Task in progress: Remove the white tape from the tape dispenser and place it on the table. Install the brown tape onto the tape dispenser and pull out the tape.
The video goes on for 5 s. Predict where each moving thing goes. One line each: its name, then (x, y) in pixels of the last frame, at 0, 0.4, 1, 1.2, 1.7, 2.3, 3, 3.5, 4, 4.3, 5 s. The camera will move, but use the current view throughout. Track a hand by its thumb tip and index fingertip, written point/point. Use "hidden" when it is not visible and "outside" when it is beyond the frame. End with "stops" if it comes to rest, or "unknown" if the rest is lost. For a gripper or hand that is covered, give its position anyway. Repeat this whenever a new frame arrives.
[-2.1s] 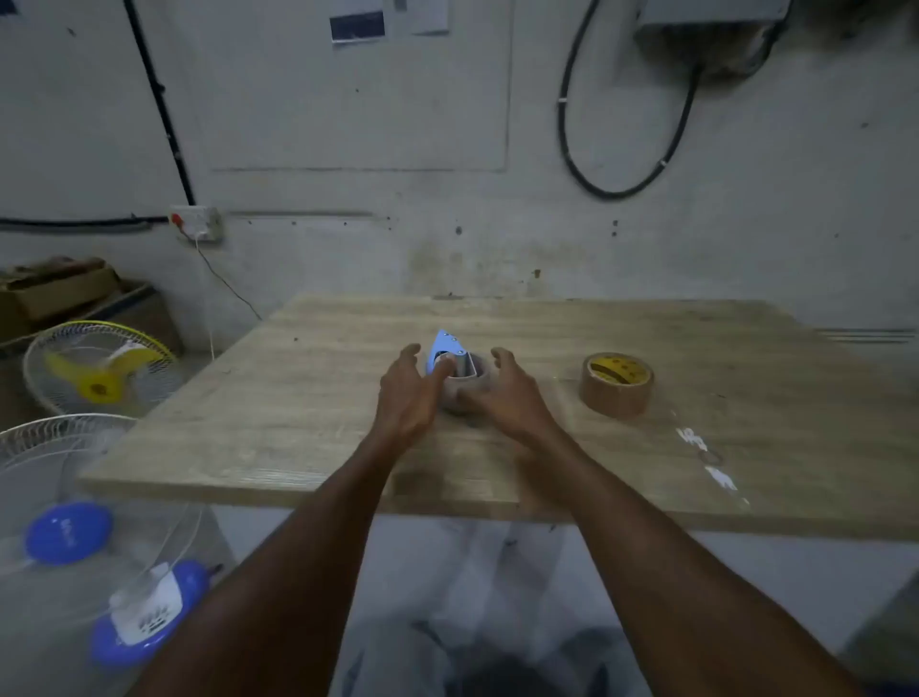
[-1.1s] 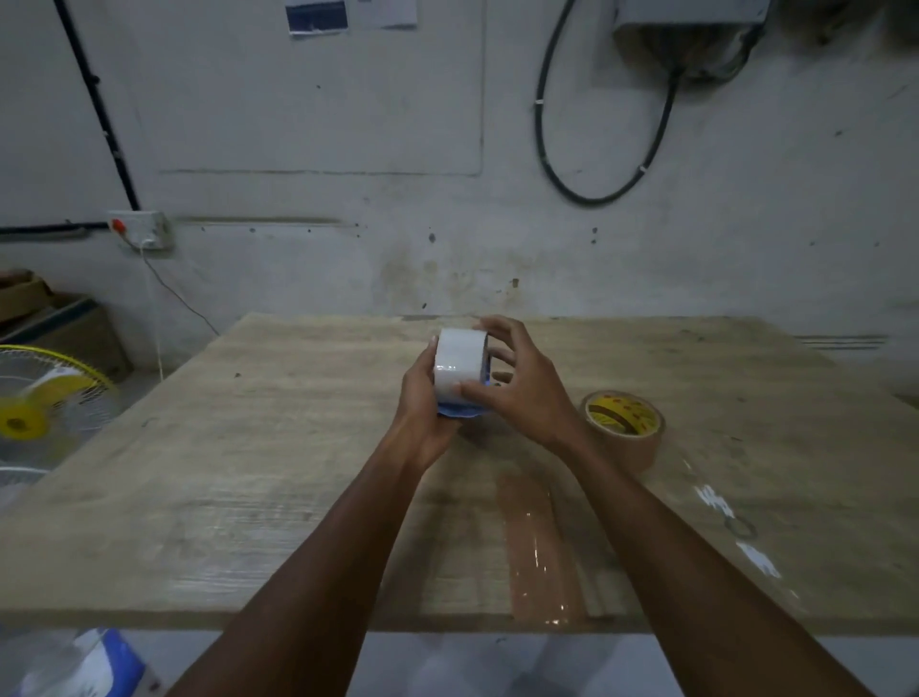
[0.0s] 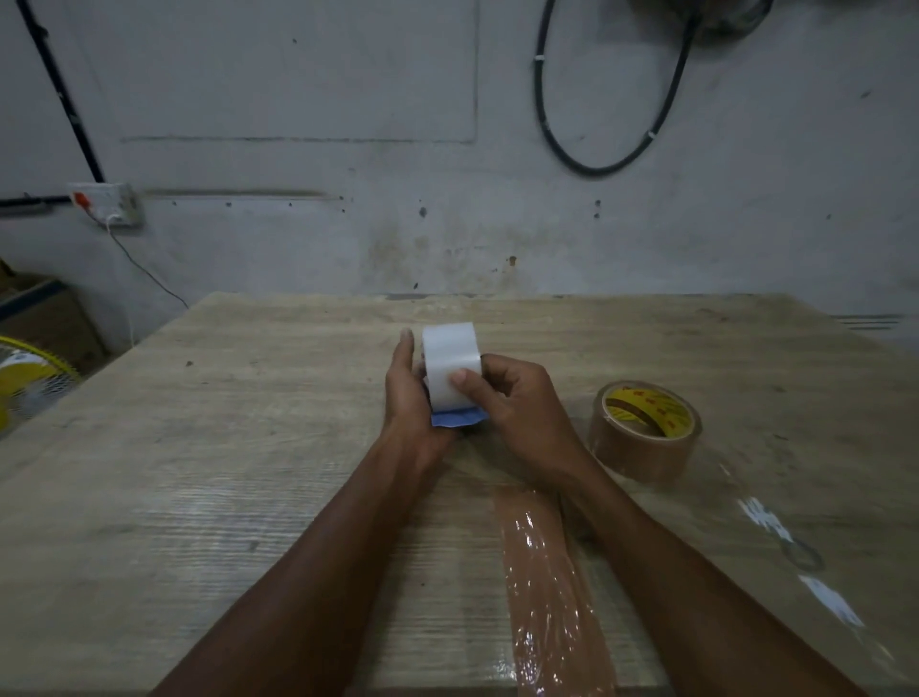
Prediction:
blue tape dispenser: (454, 408) (464, 410) (465, 402) (465, 406) (459, 399) (450, 376) (452, 378) (462, 379) (486, 383) stops
white tape roll: (452, 366) (465, 361) (462, 353) (467, 356) (477, 356) (518, 334) (550, 307) (783, 226) (825, 344) (808, 369) (803, 390)
left hand: (417, 330)/(466, 348) (434, 334)/(471, 347) (439, 340)/(473, 352) (437, 338)/(471, 351) (434, 333)/(471, 347) (419, 348)/(458, 354) (428, 342)/(469, 351) (448, 337)/(488, 346) (474, 346)/(506, 342) (485, 347)/(505, 334) (477, 338)/(502, 345)
right hand: (457, 372)/(449, 365) (467, 351)/(459, 341) (480, 348)/(494, 321) (459, 374)/(484, 301) (471, 359)/(486, 308) (537, 311)/(521, 308) (577, 299)/(537, 297) (751, 229)/(764, 246) (786, 351)/(879, 329) (774, 375)/(830, 350) (779, 362)/(834, 329)

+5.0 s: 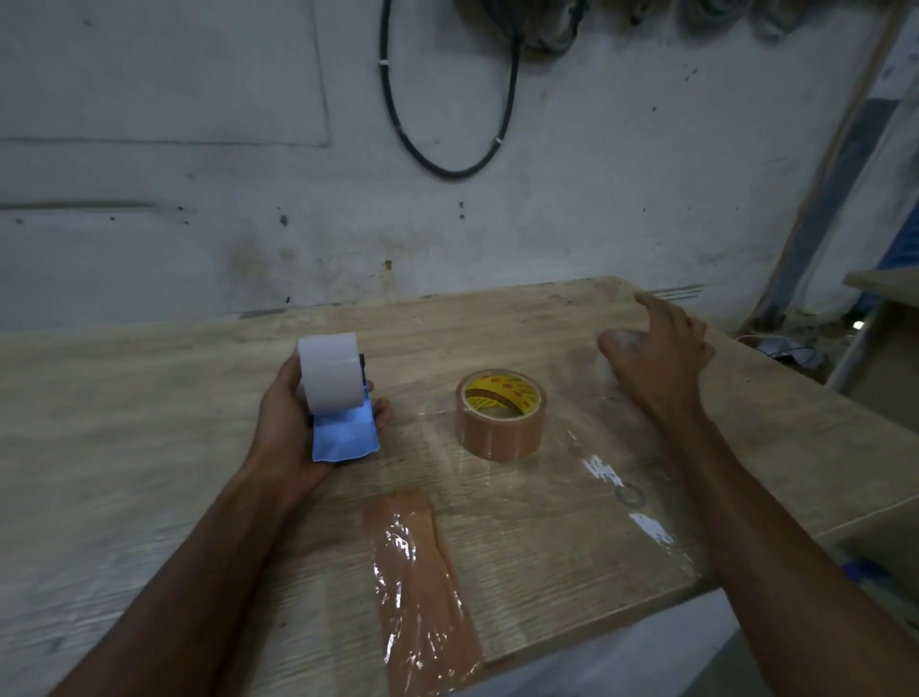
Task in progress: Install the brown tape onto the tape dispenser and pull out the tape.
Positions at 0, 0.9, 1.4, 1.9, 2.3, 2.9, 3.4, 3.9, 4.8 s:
blue tape dispenser: (337, 398) (341, 397) (325, 394) (330, 399) (335, 406) (335, 421) (333, 422) (315, 424) (318, 422)
brown tape roll: (500, 414) (487, 411) (425, 313) (401, 343) (377, 369) (355, 379) (350, 380) (330, 394) (339, 393)
left hand: (323, 350)/(355, 353) (313, 347)/(352, 357) (291, 348)/(329, 353) (296, 343)/(339, 350) (307, 349)/(348, 362) (314, 344)/(346, 360) (314, 346)/(334, 359) (283, 354)/(350, 372) (296, 331)/(330, 354)
right hand: (602, 335)/(638, 302) (449, 418)/(504, 356) (425, 305)/(457, 288) (406, 386)/(416, 306) (385, 389)/(380, 330) (367, 395)/(361, 354) (367, 361)/(350, 365) (338, 402)/(328, 397) (362, 374)/(372, 340)

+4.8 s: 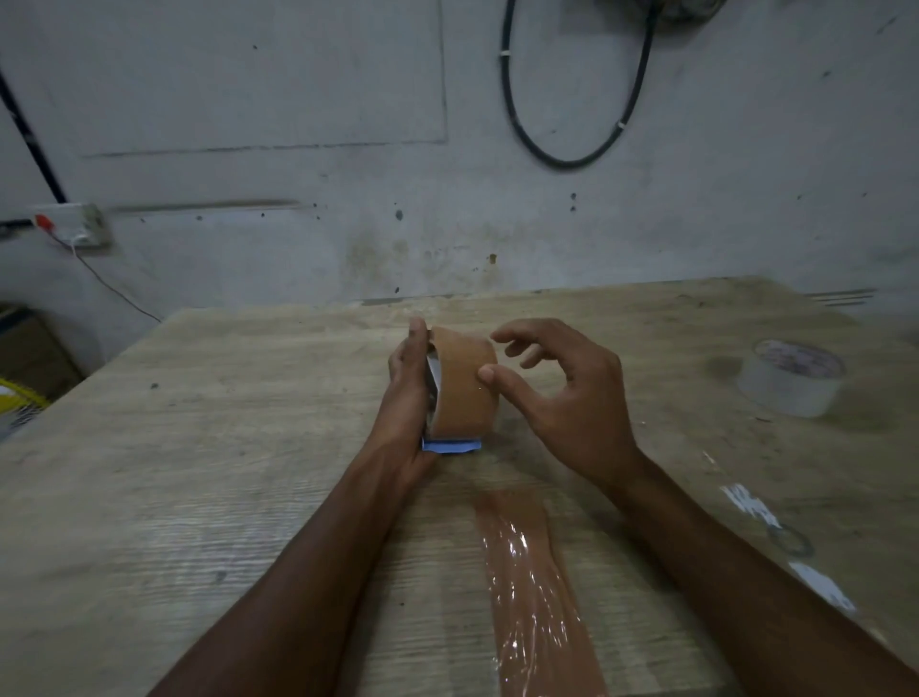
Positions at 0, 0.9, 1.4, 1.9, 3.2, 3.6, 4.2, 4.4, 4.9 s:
blue tape dispenser: (434, 410) (439, 412) (452, 413) (458, 403) stops
brown tape roll: (461, 384) (471, 388) (488, 395) (491, 399) stops
left hand: (422, 319)/(446, 344) (436, 325)/(458, 351) (476, 341)/(503, 368) (501, 387)/(483, 348) (506, 386)/(474, 347) stops
right hand: (486, 367)/(497, 333) (500, 360)/(505, 358) (518, 350)/(524, 354) (518, 352)/(519, 355) (513, 355)/(508, 349) (515, 352)/(518, 354) (517, 340)/(512, 341) (518, 341)/(511, 344) (510, 353)/(507, 338)

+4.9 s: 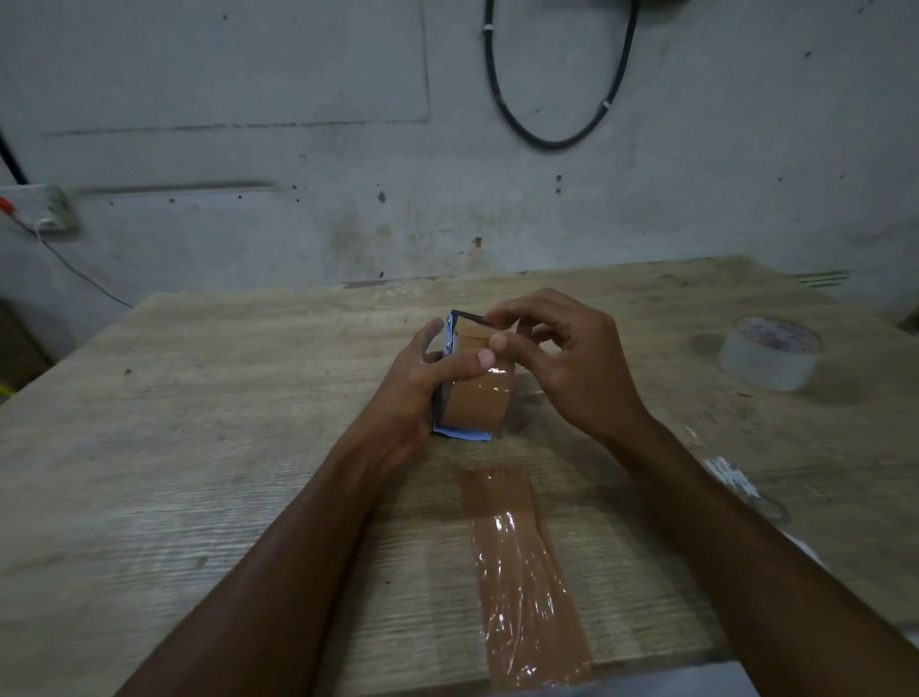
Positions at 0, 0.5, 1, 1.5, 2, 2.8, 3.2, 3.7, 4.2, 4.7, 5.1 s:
blue tape dispenser: (444, 382) (447, 383) (454, 379) (457, 360) (457, 369) (462, 378) (463, 377) (458, 374) (471, 375) stops
brown tape roll: (478, 379) (482, 381) (487, 383) (492, 380) (492, 389) (499, 400) (500, 404) (495, 402) (515, 404) stops
left hand: (493, 367)/(456, 321) (497, 372)/(471, 325) (499, 375)/(481, 321) (507, 371)/(485, 317) (497, 355)/(494, 330) (509, 335)/(477, 326) (508, 353)/(488, 332) (504, 349)/(478, 324) (525, 324)/(532, 343) (532, 346)/(526, 336) (532, 346)/(528, 333)
right hand: (495, 331)/(492, 316) (498, 324)/(497, 323) (507, 314)/(503, 308) (511, 305)/(507, 309) (508, 307)/(501, 307) (523, 289)/(519, 296) (531, 293)/(527, 301) (536, 310)/(533, 323) (543, 293)/(536, 302) (555, 284)/(535, 319) (521, 299)/(523, 320)

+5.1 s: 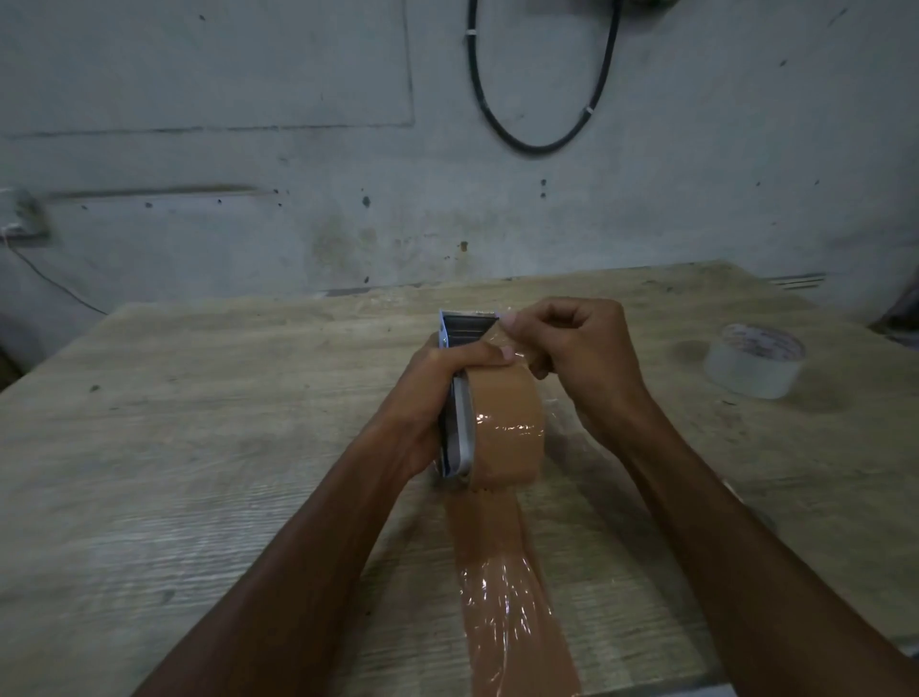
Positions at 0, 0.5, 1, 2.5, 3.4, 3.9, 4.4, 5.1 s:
blue tape dispenser: (454, 395) (448, 389) (447, 390) (449, 397) (435, 402) (438, 402) stops
left hand: (516, 360)/(512, 346) (496, 358)/(494, 336) (496, 357)/(496, 338) (497, 361)/(495, 346) (486, 363)/(483, 359) (486, 358)/(487, 354) (496, 361)/(495, 353) (492, 364)/(490, 360)
right hand: (505, 311)/(507, 332) (514, 340)/(511, 349) (506, 335)/(500, 350) (497, 316)/(490, 311) (476, 313)/(475, 320) (482, 314)/(468, 320) (473, 297)/(462, 299) (464, 293)/(455, 297)

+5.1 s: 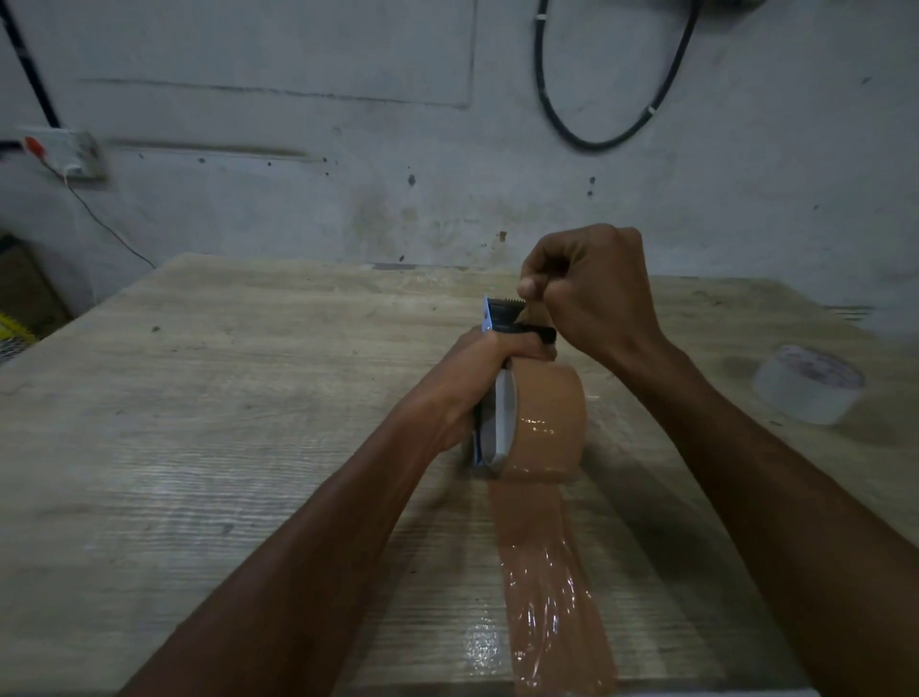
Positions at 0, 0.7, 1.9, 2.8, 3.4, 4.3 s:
left hand: (550, 351)/(548, 347) (549, 347)/(547, 346) (556, 352)/(553, 350) (570, 359)/(564, 353) (575, 362)/(569, 352) (489, 282)/(534, 321)
right hand: (532, 278)/(522, 281) (523, 276)/(521, 285) (513, 288)/(516, 289) (520, 275)/(526, 274) (532, 256)/(531, 257) (604, 314)/(586, 307)

